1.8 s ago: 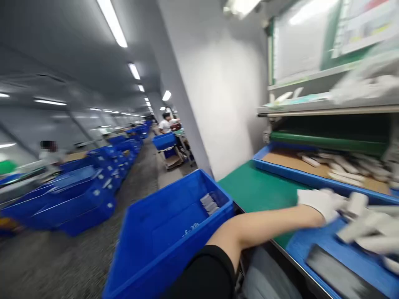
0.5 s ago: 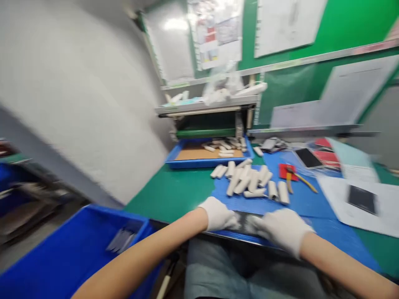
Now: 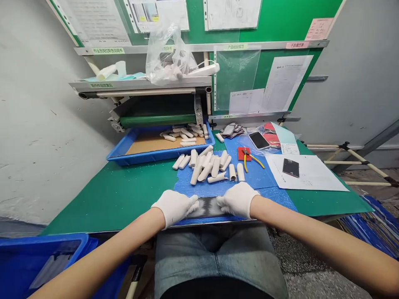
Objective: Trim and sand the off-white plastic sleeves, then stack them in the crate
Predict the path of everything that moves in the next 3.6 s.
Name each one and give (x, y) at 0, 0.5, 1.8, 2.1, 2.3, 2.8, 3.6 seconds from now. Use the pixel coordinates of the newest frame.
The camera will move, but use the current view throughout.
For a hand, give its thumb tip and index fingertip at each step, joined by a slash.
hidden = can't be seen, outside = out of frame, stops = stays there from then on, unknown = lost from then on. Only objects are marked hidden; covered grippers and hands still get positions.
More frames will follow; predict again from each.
off-white plastic sleeve: (194, 207) hidden (184, 210) (181, 202) (185, 204) (196, 204) (195, 207)
off-white plastic sleeve: (223, 204) (224, 203) (225, 205) (225, 199) (223, 198) (215, 205) (218, 204)
right hand: (222, 208)/(224, 204) (221, 204)/(221, 199) (223, 210)/(227, 206) (224, 199)/(231, 195) (226, 200)/(228, 196) (217, 209)/(213, 200) (224, 208)/(225, 208)

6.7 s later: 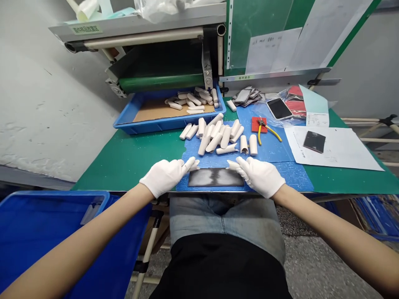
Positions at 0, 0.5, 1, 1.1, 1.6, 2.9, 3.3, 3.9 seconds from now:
off-white plastic sleeve: (193, 165) (195, 177) (200, 176) (204, 176) (203, 175) (85, 248) (69, 256) (29, 276)
off-white plastic sleeve: (233, 165) (230, 178) (231, 178) (225, 177) (229, 177) hidden hidden (79, 211)
left hand: (188, 172)/(191, 161) (192, 183)/(195, 177) (199, 181)/(202, 176) (199, 182)/(202, 177) (202, 181)/(205, 176) (101, 237)/(93, 247) unknown
right hand: (238, 169)/(239, 163) (231, 183)/(227, 174) (229, 178)/(227, 173) stops

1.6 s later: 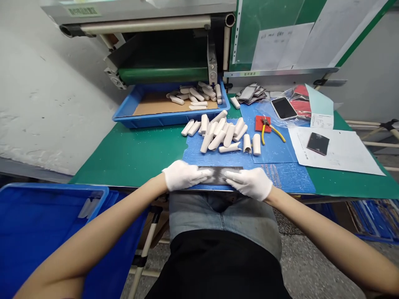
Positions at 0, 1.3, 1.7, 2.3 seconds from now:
off-white plastic sleeve: (204, 175) (81, 245) (64, 253) (23, 275)
off-white plastic sleeve: (230, 178) hidden hidden (75, 209)
left hand: (203, 180)/(206, 175) (97, 234)/(89, 244) unknown

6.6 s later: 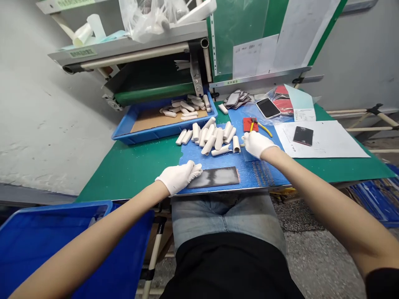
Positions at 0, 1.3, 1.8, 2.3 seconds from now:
off-white plastic sleeve: (195, 170) (202, 174) (181, 172) (197, 175)
off-white plastic sleeve: hidden (221, 173) (236, 163) (228, 170)
left hand: (199, 173)/(193, 173) (204, 179)/(203, 173) (188, 172)/(180, 169) (201, 174)/(192, 173)

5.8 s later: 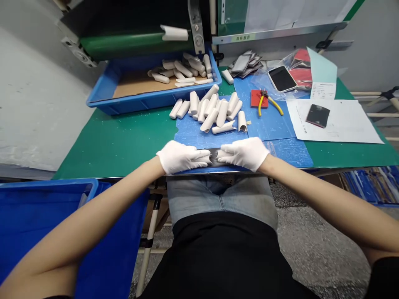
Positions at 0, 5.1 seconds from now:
off-white plastic sleeve: (201, 158) (113, 85)
off-white plastic sleeve: (226, 155) (204, 85)
left hand: (200, 162)/(201, 150) (117, 80)/(126, 77)
right hand: (223, 155)/(230, 150) (202, 83)/(200, 77)

